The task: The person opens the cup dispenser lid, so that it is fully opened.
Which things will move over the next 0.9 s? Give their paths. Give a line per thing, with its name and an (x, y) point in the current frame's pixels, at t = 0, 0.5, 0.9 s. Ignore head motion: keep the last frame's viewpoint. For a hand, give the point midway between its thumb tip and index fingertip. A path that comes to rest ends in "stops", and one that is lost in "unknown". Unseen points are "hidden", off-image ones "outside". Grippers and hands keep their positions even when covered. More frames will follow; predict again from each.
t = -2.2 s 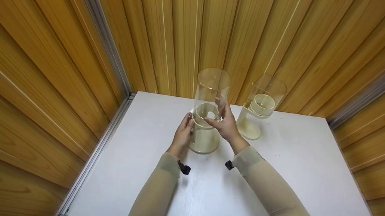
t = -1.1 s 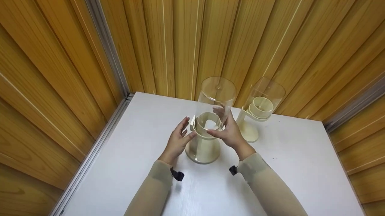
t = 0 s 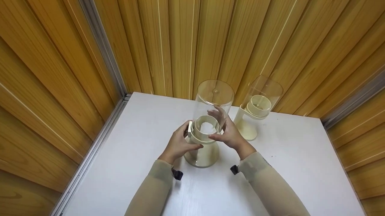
right hand: (214, 123) (225, 107) (224, 104)

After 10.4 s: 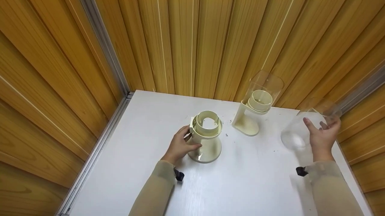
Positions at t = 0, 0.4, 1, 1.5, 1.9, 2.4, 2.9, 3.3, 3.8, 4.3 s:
left hand: (203, 137) (203, 137) (202, 137) (202, 138) (202, 138) (202, 137) (195, 124) (217, 127) (253, 129) (251, 119)
right hand: (322, 118) (325, 118) (323, 119) (322, 120) (323, 120) (322, 115) (301, 108) (294, 104) (283, 100) (275, 99)

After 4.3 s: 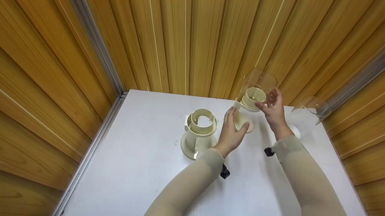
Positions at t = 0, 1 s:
left hand: (245, 116) (243, 106)

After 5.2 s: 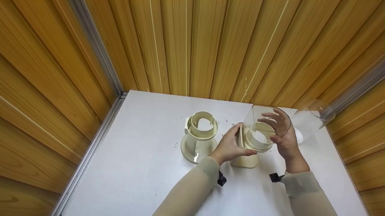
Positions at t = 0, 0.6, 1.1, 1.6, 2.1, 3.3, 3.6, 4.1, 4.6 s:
D-shaped clear dispenser lid: (266, 127) (265, 126) (267, 127) (267, 128) (267, 127) (268, 128) (268, 128) (272, 124) (289, 118)
right hand: (272, 123) (273, 121) (274, 123) (274, 123) (275, 124) (275, 123) (274, 122) (281, 121) (303, 114)

